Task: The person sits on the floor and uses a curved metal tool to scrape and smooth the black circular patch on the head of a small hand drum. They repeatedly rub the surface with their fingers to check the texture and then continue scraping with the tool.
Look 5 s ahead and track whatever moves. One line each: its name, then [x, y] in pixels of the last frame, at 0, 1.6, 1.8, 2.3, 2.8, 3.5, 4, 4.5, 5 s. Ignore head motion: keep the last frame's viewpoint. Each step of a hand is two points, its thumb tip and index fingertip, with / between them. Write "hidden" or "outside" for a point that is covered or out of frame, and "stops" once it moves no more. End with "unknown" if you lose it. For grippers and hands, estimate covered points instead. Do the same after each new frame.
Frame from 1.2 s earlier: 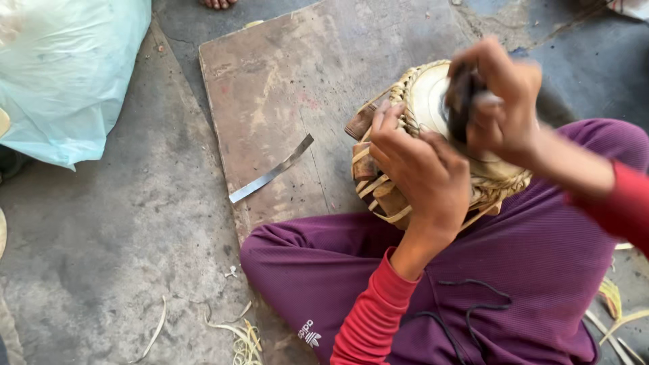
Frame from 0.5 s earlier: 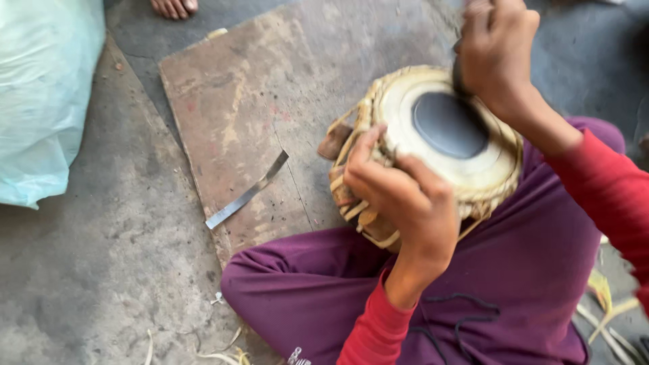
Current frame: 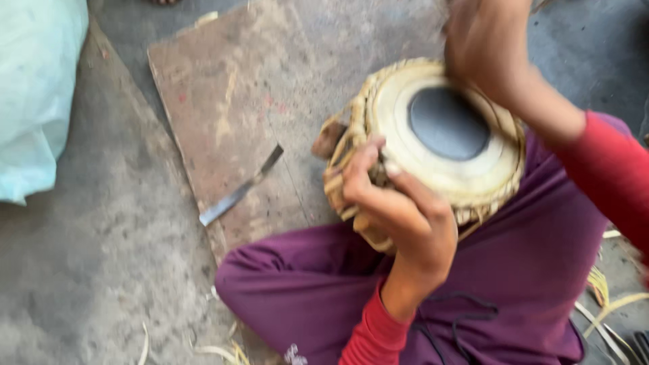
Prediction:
small tabla hand drum: [436, 142] [405, 181] [401, 184] [404, 181] [399, 183] [398, 178] [402, 188] stops
dark polishing stone: [453, 69] [410, 93] [385, 109] [369, 189] hidden hidden [323, 149] stops
left hand: [398, 158]/[374, 137] [362, 230]/[332, 226] [408, 215]/[345, 204] [360, 162]/[354, 164] [363, 110]/[362, 113] [357, 108]/[357, 105] [325, 112]/[322, 145] [324, 109]/[320, 138] [322, 108]/[318, 139]
right hand: [453, 37]/[451, 15] [409, 57]/[406, 46] [395, 76]/[378, 84] [516, 151]/[492, 108] [499, 166]/[475, 129] [502, 169]/[486, 121] [450, 263]/[451, 206] [453, 254]/[432, 220] [454, 224]/[423, 203]

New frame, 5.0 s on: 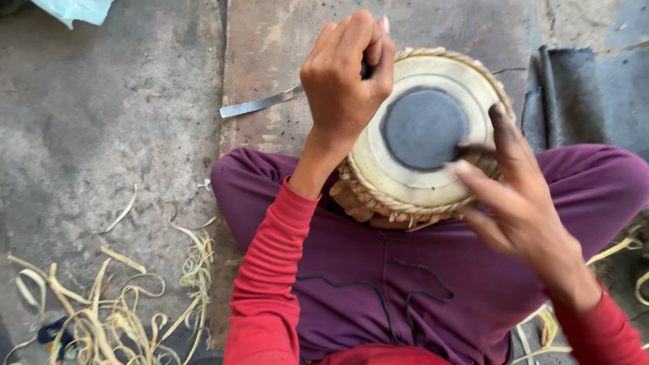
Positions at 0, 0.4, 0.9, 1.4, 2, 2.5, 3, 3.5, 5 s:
small tabla hand drum: [422, 138] [422, 138] [422, 138] [422, 138] [422, 138] [418, 135] [358, 120] [373, 120] [381, 121]
dark polishing stone: [366, 69] [369, 70] [367, 68] [364, 68] [317, 77] hidden hidden hidden hidden
left hand: [382, 26]/[366, 54] [383, 31]/[370, 51] [383, 28]/[369, 52] [381, 28]/[366, 50] [298, 25]/[289, 62] [440, 122]/[429, 129] [320, 48]/[312, 48] [342, 59]/[339, 75] outside/[385, 1]
right hand: [452, 205]/[433, 169] [461, 208]/[430, 191] [458, 210]/[439, 189] [455, 217]/[429, 181] [381, 271]/[361, 226] [481, 178]/[518, 113] [408, 136]/[437, 86] [434, 133]/[453, 86] [462, 128]/[469, 87]

